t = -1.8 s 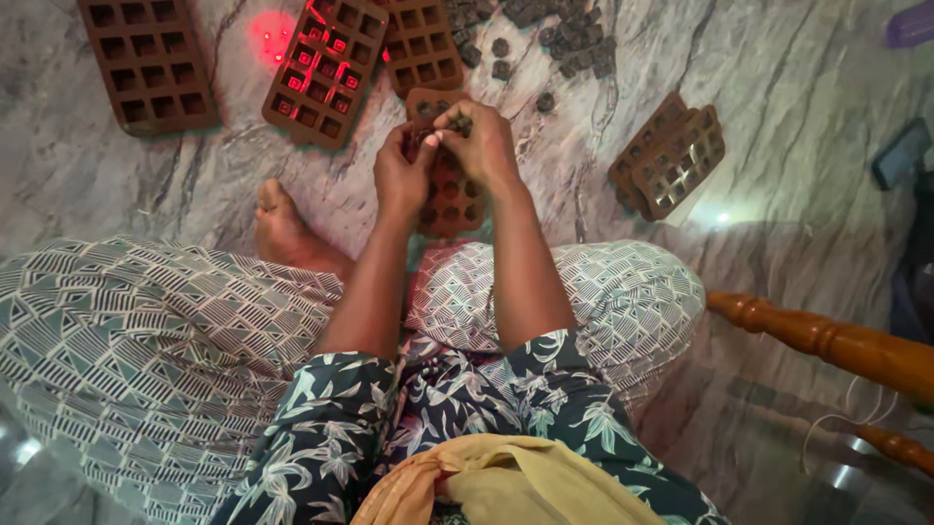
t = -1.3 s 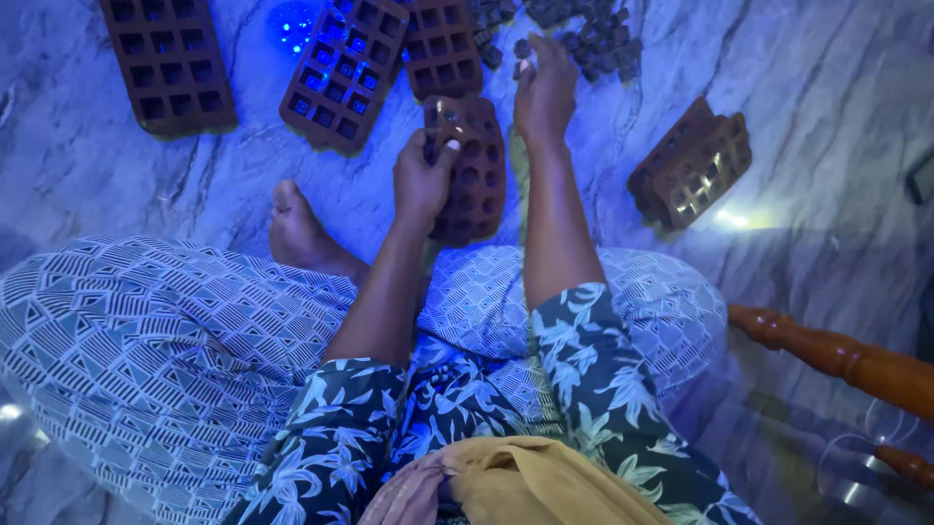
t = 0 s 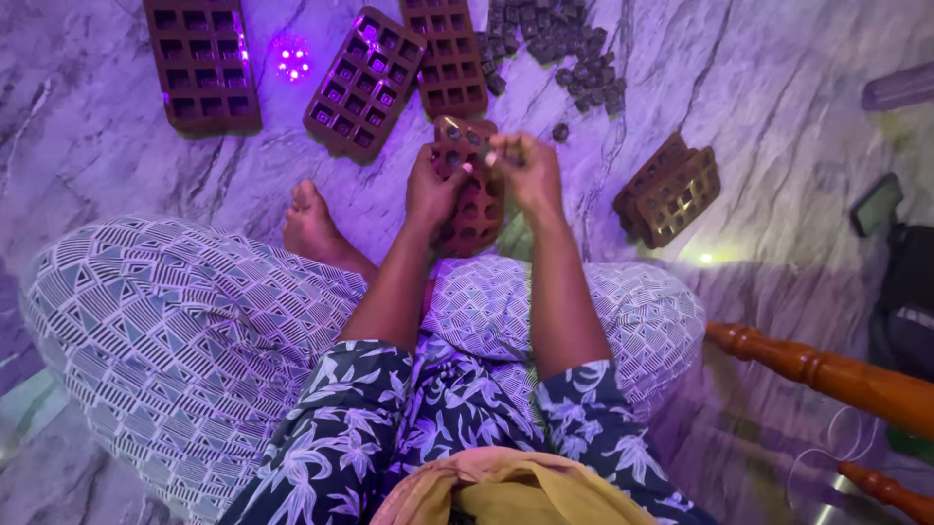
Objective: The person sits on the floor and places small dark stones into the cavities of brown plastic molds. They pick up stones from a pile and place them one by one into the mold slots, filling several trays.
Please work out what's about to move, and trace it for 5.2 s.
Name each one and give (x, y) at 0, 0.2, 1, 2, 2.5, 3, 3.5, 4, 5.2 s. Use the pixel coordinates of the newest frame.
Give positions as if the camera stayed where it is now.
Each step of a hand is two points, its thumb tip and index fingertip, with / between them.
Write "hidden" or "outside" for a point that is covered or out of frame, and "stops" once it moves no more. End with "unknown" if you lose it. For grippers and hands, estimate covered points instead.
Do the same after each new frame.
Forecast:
handful of small dark stones: hidden hidden hidden hidden (565, 83) (571, 91) (522, 171) (503, 172) (505, 149)
left hand: (470, 168)/(447, 149) (468, 168)/(446, 150) (470, 168)/(449, 150) (473, 167)/(459, 149) (478, 170)/(465, 144) (478, 177)/(460, 144) (477, 181)/(466, 149) (477, 178)/(467, 146) (489, 162)/(458, 130)
right hand: (492, 157)/(496, 142) (483, 164)/(483, 153) (485, 161)/(494, 149) (495, 133)/(513, 111) (554, 104)/(563, 75) (553, 86)/(569, 78) (500, 181)/(517, 165) (495, 179)/(513, 172) (501, 155)/(504, 142)

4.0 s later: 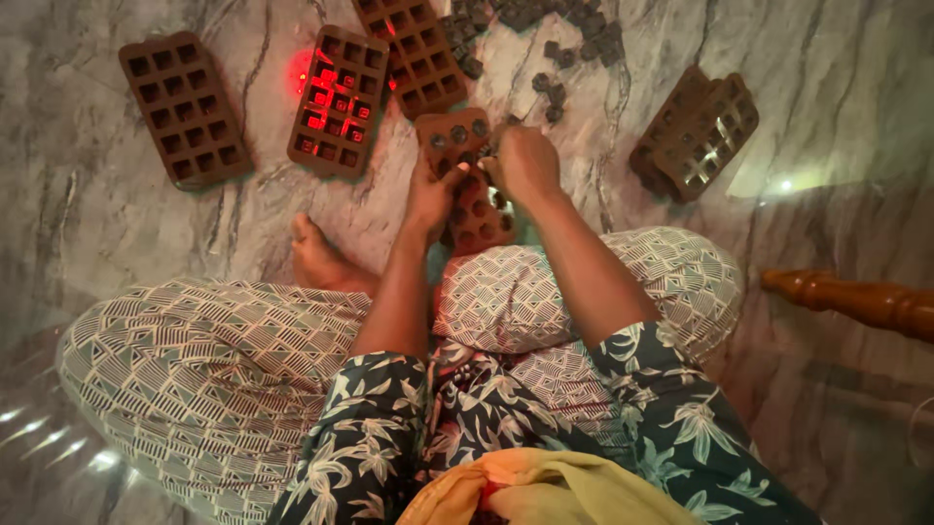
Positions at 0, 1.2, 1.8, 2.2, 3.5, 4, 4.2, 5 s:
brown mold with flower-shaped cavities: (467, 181) (451, 168) (457, 170) (465, 175) (462, 157) (463, 152) (463, 148) (453, 150)
handful of small dark stones: (489, 156) (482, 132) (485, 143) (485, 145) (503, 124) (504, 123) (504, 118) (490, 123)
left hand: (466, 169)/(450, 138) (466, 151)/(429, 126) (462, 153)/(430, 126) (462, 153)/(436, 134) (457, 143)/(456, 135) (460, 144)/(459, 134) (461, 144)/(458, 127) (456, 143)/(450, 121)
right hand: (483, 165)/(500, 152) (478, 139)/(480, 125) (473, 152)/(485, 132) (471, 155)/(485, 141) (478, 129)/(476, 123) (477, 128)/(481, 120) (480, 116)/(487, 110) (480, 129)/(488, 113)

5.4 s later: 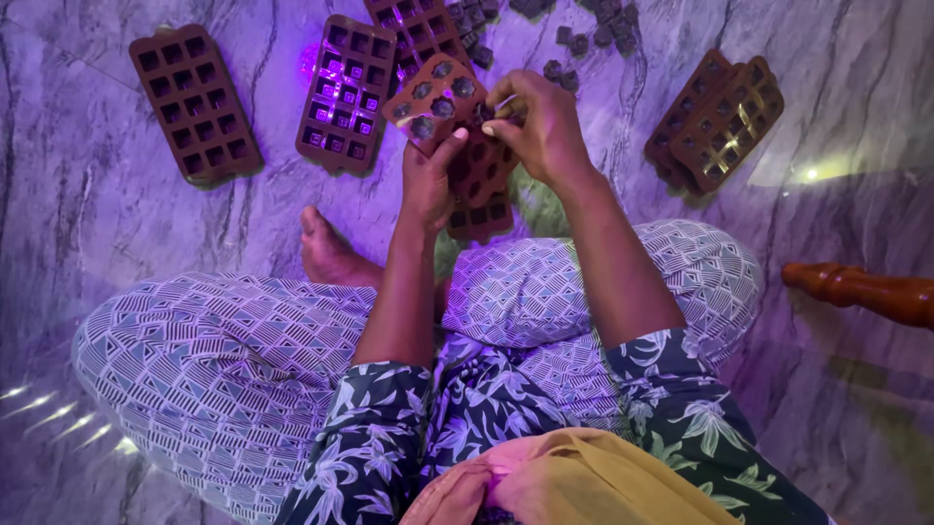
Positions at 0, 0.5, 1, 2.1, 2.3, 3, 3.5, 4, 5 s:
brown mold with flower-shaped cavities: (455, 128) (452, 133) (455, 127) (445, 120) (450, 122) (439, 128) (435, 122) (438, 113) (441, 120)
handful of small dark stones: (489, 112) (488, 114) (490, 106) (484, 114) (483, 117) (531, 88) hidden hidden hidden
left hand: (463, 135)/(457, 110) (457, 129)/(452, 111) (465, 136)/(457, 112) (468, 129)/(452, 111) (473, 131)/(457, 107) (447, 123)/(424, 105) (433, 127)/(420, 109) (451, 135)/(443, 116) (450, 134)/(440, 119)
right hand: (487, 126)/(494, 98) (479, 128)/(485, 117) (491, 114)/(495, 99) (491, 128)/(490, 101) (490, 123)/(487, 103) (513, 93)/(524, 71) (563, 103)/(554, 55) (478, 112)/(482, 81) (469, 131)/(484, 92)

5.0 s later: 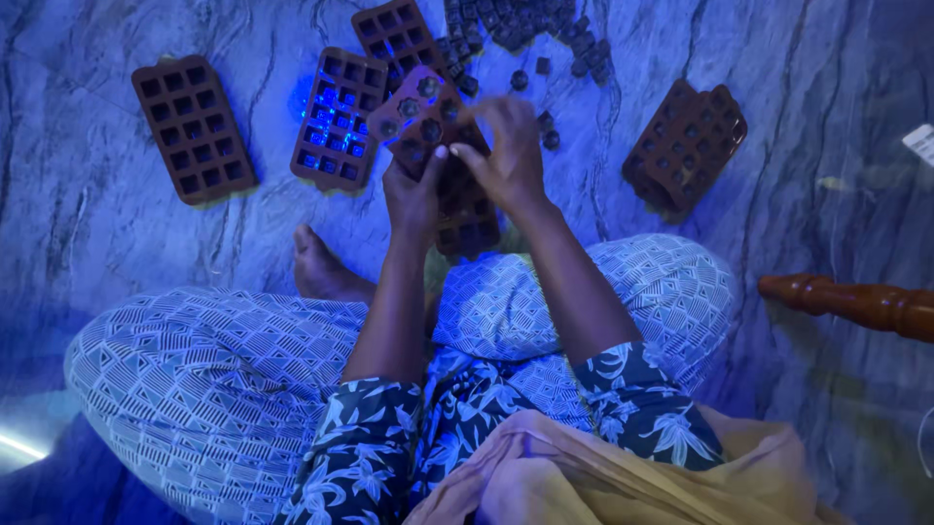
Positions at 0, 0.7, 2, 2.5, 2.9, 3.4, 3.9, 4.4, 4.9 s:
brown mold with flower-shaped cavities: (435, 139) (443, 148) (448, 153) (449, 163) (443, 157) (445, 160) (445, 158) (443, 157) (402, 146)
small dark stone: (544, 121) (544, 121) (544, 121) (541, 117) (539, 115) (485, 153) (471, 173) (463, 171) hidden
left hand: (443, 151)/(433, 138) (448, 156)/(437, 145) (425, 147)/(447, 140) (429, 157)/(435, 151) (429, 159)/(434, 150) (437, 172)/(430, 146) (437, 172)/(434, 150) (435, 168)/(434, 147) (389, 149)/(385, 126)
right hand: (461, 148)/(475, 112) (461, 141)/(462, 129) (446, 160)/(445, 133) (498, 130)/(490, 106) (538, 119)/(543, 105) (472, 155)/(473, 141) (471, 189)/(466, 164) (457, 185)/(466, 163) (544, 121)/(560, 112)

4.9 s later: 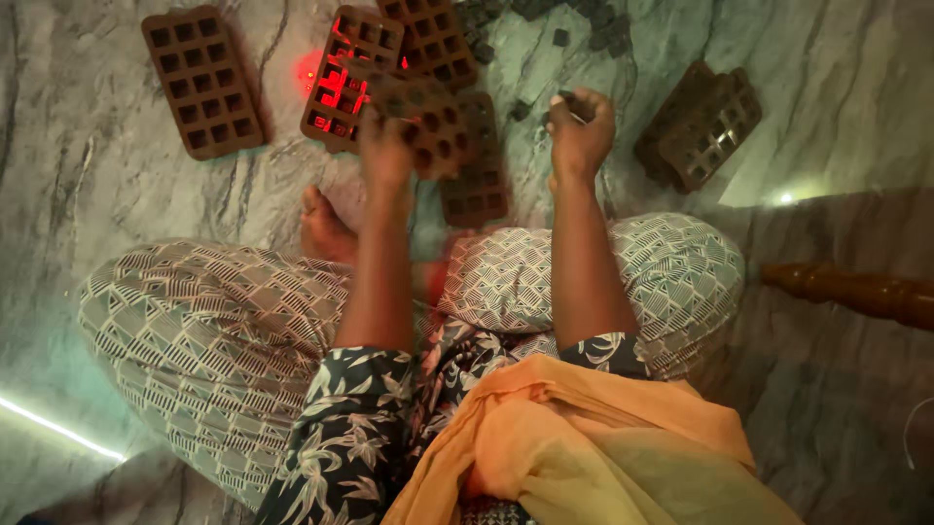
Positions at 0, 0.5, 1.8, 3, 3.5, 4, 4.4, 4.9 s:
brown mold with flower-shaped cavities: (412, 117) (394, 121) (396, 138) (393, 137) (399, 140) (404, 146) stops
brown mold with square cavities: (470, 159) (470, 159) (470, 159) (467, 156) (485, 147) stops
left hand: (398, 119)/(394, 95) (371, 116)/(370, 100) (368, 141)/(370, 137) (372, 146)/(369, 135) (379, 149)/(378, 133) (389, 163)/(376, 145) (390, 148)/(371, 142) (389, 145)/(376, 144)
right hand: (557, 99)/(574, 91) (573, 110)/(580, 101) (498, 162)/(498, 154) (492, 170)/(506, 149) (536, 117)/(532, 98) (438, 170)/(453, 155) (440, 171)/(451, 151) (500, 126)/(513, 120)

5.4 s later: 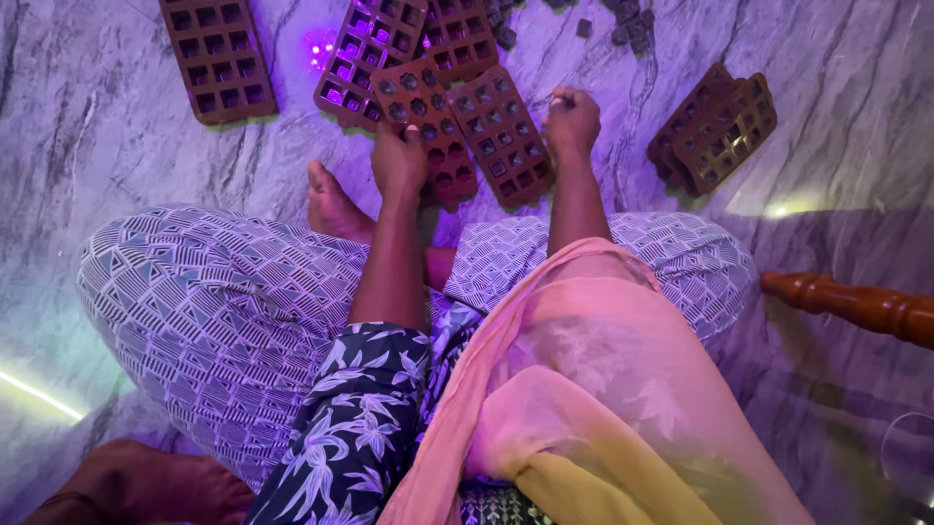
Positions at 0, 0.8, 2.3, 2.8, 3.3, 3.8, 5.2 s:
brown mold with flower-shaped cavities: (425, 128) (485, 128) (472, 123) stops
left hand: (414, 126)/(396, 121) (467, 108)/(464, 101) (440, 144)/(437, 137) (449, 150)/(438, 143) (460, 150)/(438, 143) (464, 153)/(439, 143) (454, 154)/(442, 141)
right hand: (554, 102)/(556, 94) (627, 80)/(636, 77) (464, 160)/(463, 138) (463, 159)/(466, 140) (472, 161)/(480, 144) (482, 154)/(483, 139) (499, 134)/(510, 126)

